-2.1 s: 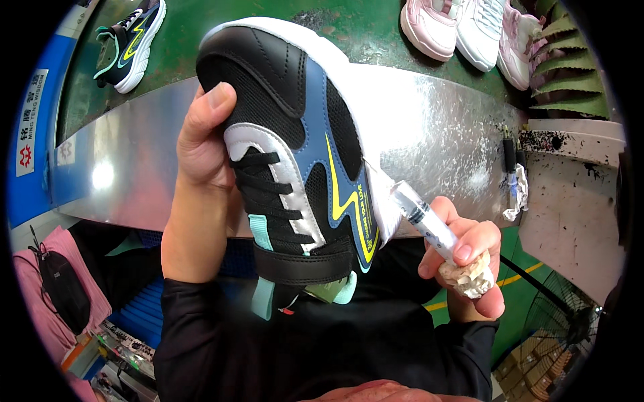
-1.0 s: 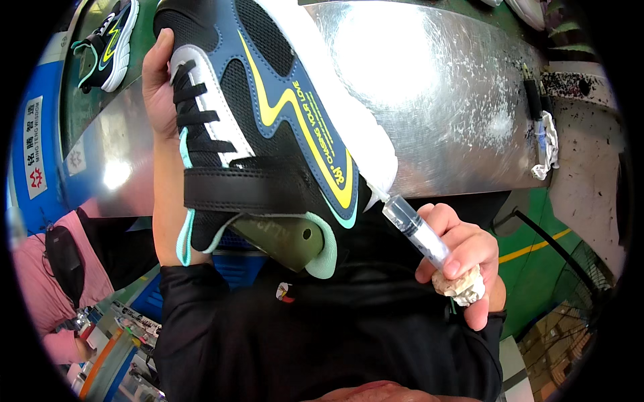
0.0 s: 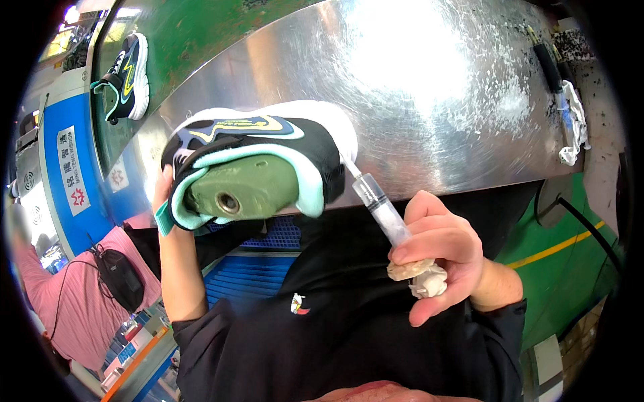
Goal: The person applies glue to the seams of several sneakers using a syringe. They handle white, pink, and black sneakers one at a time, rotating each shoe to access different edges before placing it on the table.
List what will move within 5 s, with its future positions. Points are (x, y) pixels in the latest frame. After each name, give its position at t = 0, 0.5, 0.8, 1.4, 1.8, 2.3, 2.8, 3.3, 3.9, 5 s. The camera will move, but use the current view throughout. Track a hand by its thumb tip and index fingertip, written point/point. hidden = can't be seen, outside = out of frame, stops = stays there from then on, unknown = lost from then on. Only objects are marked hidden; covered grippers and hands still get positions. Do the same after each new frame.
black and blue sneaker: (257, 161) (277, 184) (286, 178) (289, 177) (316, 177) (343, 170) (349, 145) (343, 134) (341, 173) hidden
clear glue syringe: (389, 221) (375, 221) (365, 232) (385, 298) (448, 351) (471, 337) (457, 316) (455, 300) (522, 185) (270, 133)
left hand: (169, 163)/(185, 145) (240, 260)/(260, 208) (277, 279)/(302, 221) (301, 280)/(324, 247) (353, 266)/(384, 251) (400, 240)/(437, 213) (413, 226)/(455, 196) (416, 219)/(461, 188) (375, 263)/(399, 264) unknown
right hand: (407, 326)/(394, 256) (381, 320)/(375, 258) (371, 337)/(364, 275) outside/(384, 339) outside/(426, 393) outside/(437, 374) (412, 345)/(422, 340) (413, 330)/(427, 325) (499, 254)/(525, 187) (193, 364)/(262, 134)

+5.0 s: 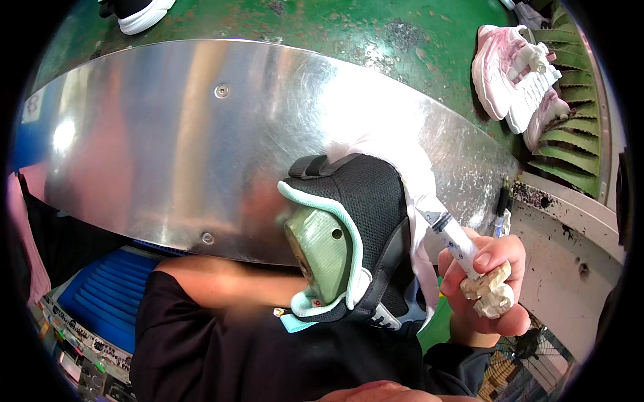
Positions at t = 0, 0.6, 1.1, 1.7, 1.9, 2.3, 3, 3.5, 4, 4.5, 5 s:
black and blue sneaker: hidden hidden hidden hidden hidden hidden (341, 230) (313, 214) (314, 213) (293, 208) (308, 182)
clear glue syringe: (458, 246) (458, 260) (455, 291) (447, 299) (448, 302) (491, 290) (471, 284) (451, 313) (449, 314) (473, 255) (469, 256)
right hand: (521, 342)/(478, 258) (499, 381)/(474, 291) (498, 386)/(478, 324) (482, 385)/(462, 328) (481, 386)/(462, 329) (518, 369)/(509, 317) (484, 327)/(477, 282) (487, 367)/(469, 332) (490, 368)/(466, 332) (475, 297)/(473, 251) (458, 292)/(466, 255)

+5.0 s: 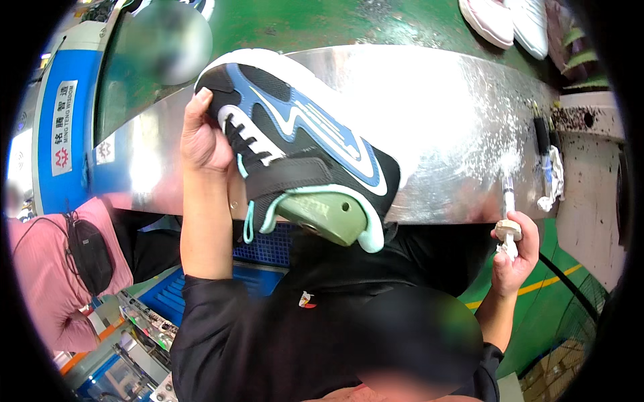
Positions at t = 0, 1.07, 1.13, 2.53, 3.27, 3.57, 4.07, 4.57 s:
black and blue sneaker: (297, 151) (275, 153) (275, 153) (287, 153) (329, 153) (427, 17) outside outside
clear glue syringe: (508, 209) (403, 200) (400, 198) (421, 230) (529, 209) (521, 205) (523, 212) (519, 206)
black and blue sneaker: (182, 40) (182, 40) (182, 40) (182, 40) (182, 40) (182, 40) (182, 40) (193, 28)
left hand: (200, 94)/(222, 71) (194, 126)/(206, 78) (193, 127)/(205, 78) (195, 120)/(207, 75) (244, 216)/(267, 181) (381, 59)/(392, 52) (192, 75)/(180, 69) (201, 40)/(170, 29)
right hand: (496, 258)/(510, 211) (507, 317)/(440, 228) (501, 321)/(431, 229) (487, 359)/(450, 268) (553, 266)/(525, 208) (534, 274)/(509, 216) (518, 236)/(522, 229) (517, 243)/(518, 235)

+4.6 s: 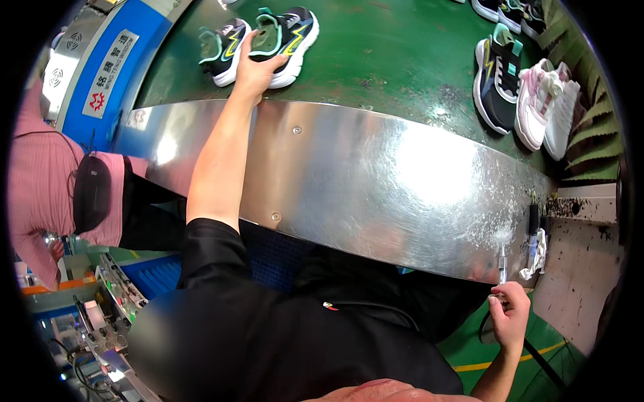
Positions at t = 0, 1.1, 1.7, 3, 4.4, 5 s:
clear glue syringe: (502, 271) (498, 286) (466, 214) (441, 206) (425, 227) (420, 269)
black and blue sneaker: (282, 45) (351, 149) (343, 186) (334, 179) (337, 165) (339, 182)
left hand: (285, 59)/(261, 35) (354, 69)/(359, 69) (320, 169)/(348, 100) (318, 164)/(333, 90) (293, 104)/(330, 88) (296, 89)/(316, 88)
right hand: (495, 301)/(497, 295) (480, 362)/(500, 296) (576, 314)/(509, 242) (530, 336)/(472, 239) (468, 325)/(435, 251) (456, 348)/(429, 292)

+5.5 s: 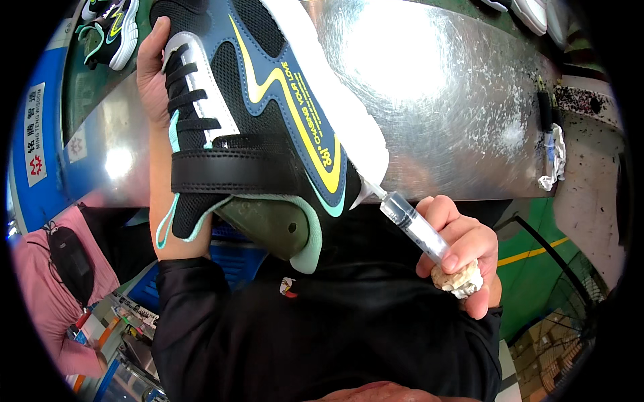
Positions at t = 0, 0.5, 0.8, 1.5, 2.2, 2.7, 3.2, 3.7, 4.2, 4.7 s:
clear glue syringe: (420, 231) (405, 223) (377, 212) (375, 211) (359, 229) (363, 257) (405, 306) (457, 339) (463, 323) (444, 302)
black and blue sneaker: (267, 126) (246, 139) (235, 150) (268, 166) (258, 170) (255, 175) (270, 175) (308, 173) (346, 164) (345, 134)
left hand: (159, 24)/(177, 19) (137, 88)/(171, 72) (135, 175)/(152, 151) (250, 274)/(267, 210) (273, 280)/(313, 224) (276, 278)/(318, 225) (305, 278)/(320, 255) (361, 270)/(386, 247) (406, 238)/(431, 209) (416, 221)/(447, 198)
right hand: (480, 326)/(440, 268) (442, 321)/(418, 259) (398, 312)/(385, 252) (381, 317)/(378, 255) (373, 346)/(364, 277) (385, 360)/(368, 296) (419, 401)/(411, 347) outside/(447, 386) (413, 383)/(438, 356) (396, 333)/(419, 325)

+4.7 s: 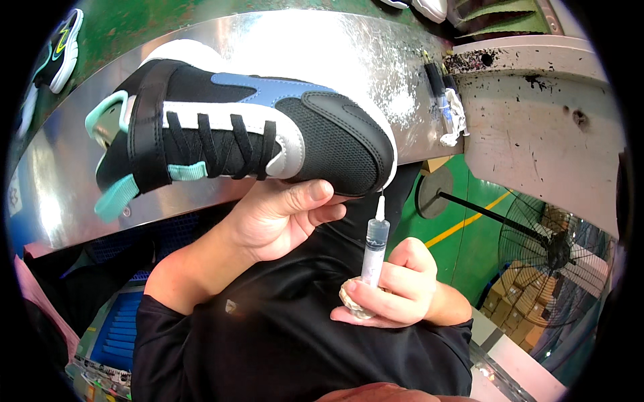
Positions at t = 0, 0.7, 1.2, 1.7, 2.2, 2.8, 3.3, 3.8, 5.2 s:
clear glue syringe: (373, 259) (411, 201) (397, 97) (388, 100) (388, 96) (406, 139) (408, 146) (368, 35) (321, 90)
black and blue sneaker: (241, 126) (223, 148) outside outside stops
black and blue sneaker: (58, 52) (58, 52) (58, 52) (58, 52) (67, 41) (153, 101) (177, 82) (160, 127) (151, 115)
left hand: (316, 184)/(342, 160) (270, 232)/(290, 189) (291, 15)/(296, 9) (51, 93)/(38, 98) unknown
right hand: (339, 305)/(356, 285) (367, 257)/(397, 214) (366, 144)/(388, 105) (358, 141)/(379, 106) (359, 137)/(381, 104) (396, 180)/(401, 136) (436, 235)/(415, 150) unknown

